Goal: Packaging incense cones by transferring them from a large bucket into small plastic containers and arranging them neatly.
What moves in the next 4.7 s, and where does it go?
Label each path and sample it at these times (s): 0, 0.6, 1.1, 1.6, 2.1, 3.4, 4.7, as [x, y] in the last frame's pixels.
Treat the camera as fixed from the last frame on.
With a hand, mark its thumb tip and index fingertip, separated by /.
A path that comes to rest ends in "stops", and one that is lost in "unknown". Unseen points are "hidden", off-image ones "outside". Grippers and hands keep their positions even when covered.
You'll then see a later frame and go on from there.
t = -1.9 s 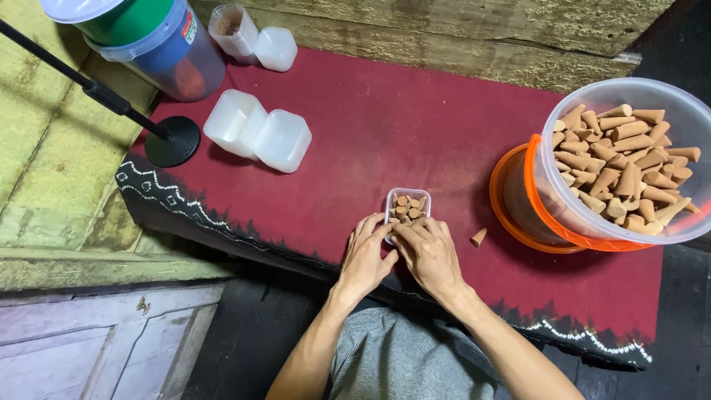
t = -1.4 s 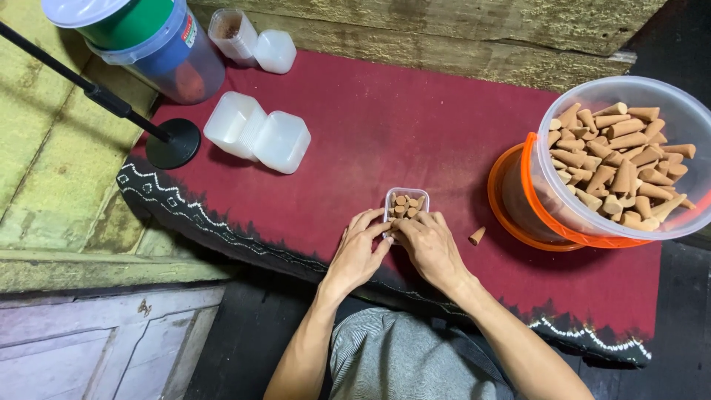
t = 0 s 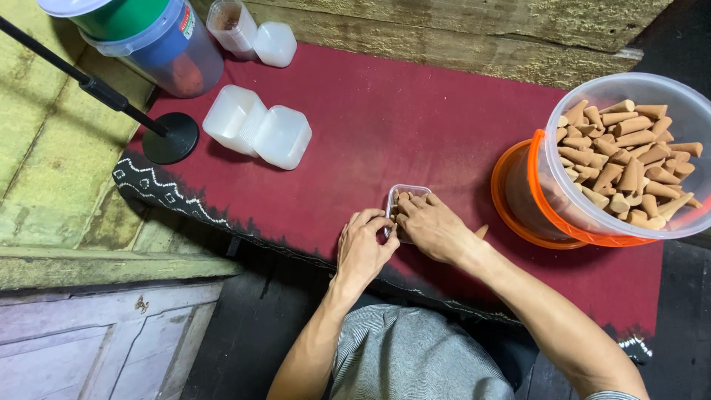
left hand: [394, 235]/[391, 228] [396, 229]/[392, 226] [391, 230]/[394, 227] [392, 230]/[399, 223] [408, 229]/[402, 228] [389, 221]/[396, 217] [396, 225]/[395, 218]
right hand: [407, 226]/[402, 220] [410, 223]/[403, 217] [398, 233]/[402, 213] [415, 241]/[412, 224] [421, 233]/[424, 227] [402, 228]/[411, 227] [404, 236]/[409, 224]

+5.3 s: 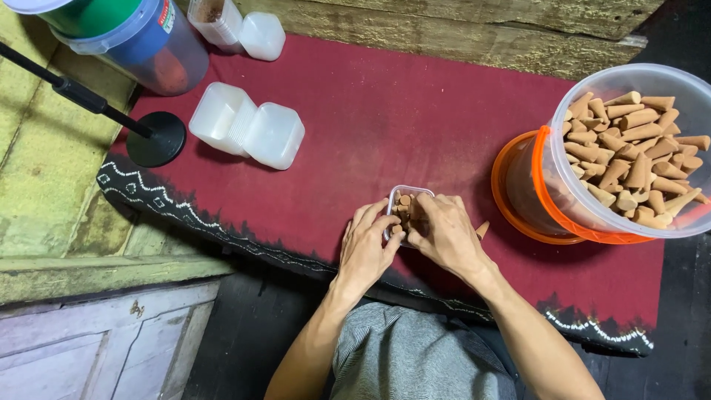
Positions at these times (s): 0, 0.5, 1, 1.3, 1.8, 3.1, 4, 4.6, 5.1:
small clear plastic container of incense cones: [410, 216] [410, 215] [411, 217] [411, 216] [412, 217] [442, 253] stops
brown incense cone: hidden [431, 211] [435, 208] [459, 217] [489, 235] hidden hidden hidden hidden
left hand: [402, 234]/[398, 222] [409, 233]/[407, 211] [410, 233]/[406, 230] [407, 218]/[403, 198] [415, 269]/[398, 184] [435, 246]/[440, 230] [436, 243]/[442, 232] [437, 241]/[443, 230] [434, 238]/[440, 228]
right hand: [411, 237]/[418, 217] [429, 226]/[431, 210] [442, 212]/[436, 203] [461, 226]/[466, 221] [483, 239]/[495, 231] [448, 244]/[449, 232] stops

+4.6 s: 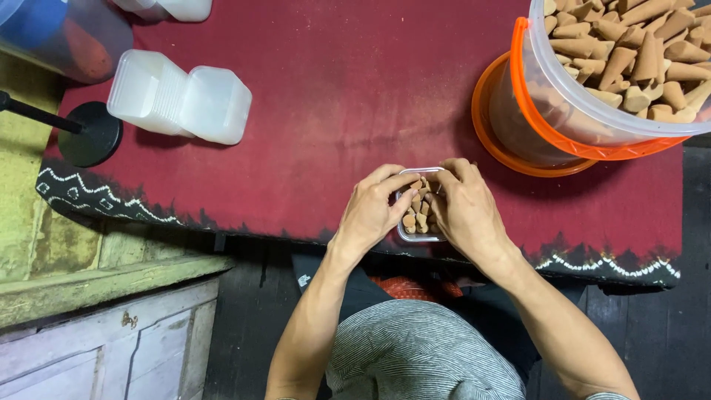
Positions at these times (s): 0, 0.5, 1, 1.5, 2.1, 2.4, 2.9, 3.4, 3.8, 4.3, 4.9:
left hand: [415, 193]/[421, 179] [412, 190]/[417, 178] [401, 196]/[407, 182] [406, 199]/[407, 194] [406, 193]/[407, 187] [418, 199]/[411, 189] [429, 219]/[415, 204] [424, 224]/[418, 210] [423, 224]/[416, 208] [424, 224]/[415, 210] [407, 197]/[405, 191]
right hand: [432, 199]/[431, 182] [432, 196]/[432, 179] [429, 199]/[433, 180] [423, 192]/[431, 189] [426, 200]/[428, 180] [437, 204]/[443, 189] [424, 198]/[427, 189] [417, 192]/[418, 185] [415, 181]/[423, 183] [420, 202]/[420, 201] [423, 213]/[417, 206]

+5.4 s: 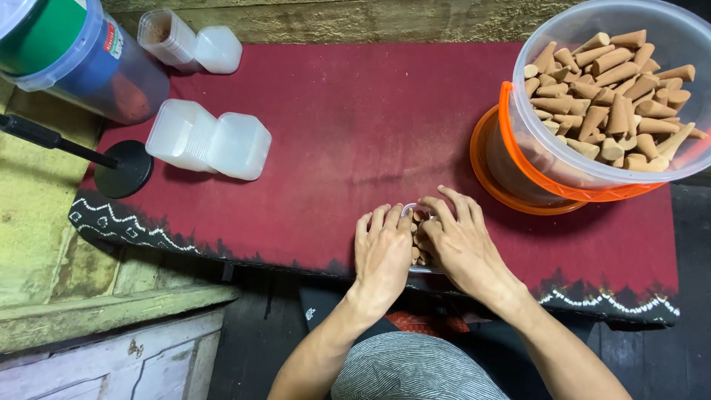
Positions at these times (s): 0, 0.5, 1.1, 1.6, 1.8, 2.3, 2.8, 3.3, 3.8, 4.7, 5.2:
left hand: [405, 232]/[410, 220] [411, 232]/[411, 222] [413, 235]/[413, 223] [419, 234]/[415, 225] [414, 232]/[413, 221] [421, 259]/[413, 244] [423, 251]/[419, 245] [423, 245]/[417, 243] [425, 253]/[422, 243] [426, 250]/[421, 233] [437, 253]/[431, 236]
right hand: [430, 239]/[432, 236] [430, 238]/[437, 225] [419, 236]/[424, 223] [439, 238]/[441, 223] [442, 235]/[446, 222] [432, 249]/[436, 244] [434, 239]/[440, 236] [429, 241]/[437, 233] stops

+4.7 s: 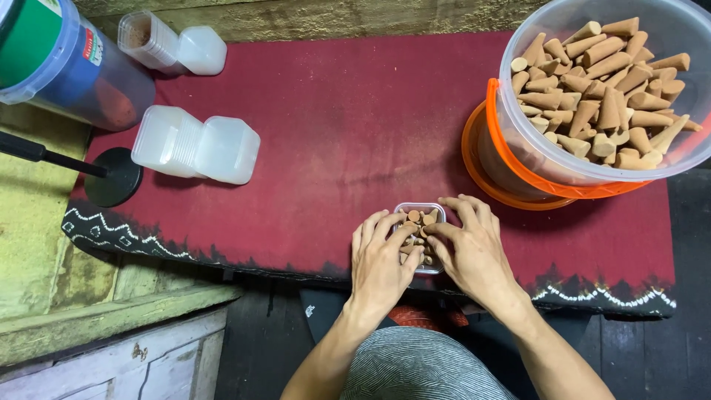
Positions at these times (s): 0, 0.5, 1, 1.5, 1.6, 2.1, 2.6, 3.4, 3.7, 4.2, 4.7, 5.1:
left hand: [419, 250]/[413, 232] [430, 253]/[423, 236] [410, 254]/[422, 238] [414, 252]/[422, 241] [410, 253]/[421, 243] [408, 253]/[424, 236] [409, 257]/[422, 235] [412, 254]/[423, 237] [413, 256]/[417, 243] [405, 256]/[408, 249] stops
right hand: [430, 240]/[429, 234] [433, 244]/[428, 232] [443, 246]/[439, 235] [435, 257]/[433, 248] [434, 257]/[433, 248] [429, 255]/[433, 247] [422, 254]/[433, 250] [426, 255]/[432, 248] [426, 255]/[432, 247] [429, 256]/[430, 251] [420, 259]/[428, 253] [428, 263]/[435, 257]

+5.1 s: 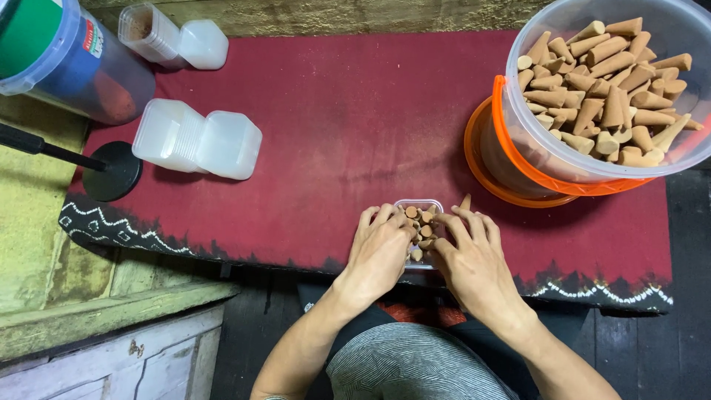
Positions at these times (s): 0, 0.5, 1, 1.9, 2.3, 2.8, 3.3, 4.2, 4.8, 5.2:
left hand: [410, 247]/[410, 242] [425, 256]/[431, 248] [418, 256]/[422, 245] [420, 257]/[423, 245] [419, 259]/[423, 248] [408, 248]/[411, 239] [402, 259]/[403, 249] [402, 262]/[404, 257] [405, 259]/[405, 258] [404, 257]/[404, 257]
right hand: [430, 258]/[436, 252] [438, 258]/[444, 256] [441, 253]/[438, 244] [443, 251]/[442, 246] [442, 251]/[441, 244] [432, 255]/[439, 243] [424, 256]/[426, 253] [409, 258]/[413, 248] [412, 254]/[419, 244] [421, 257]/[427, 250]

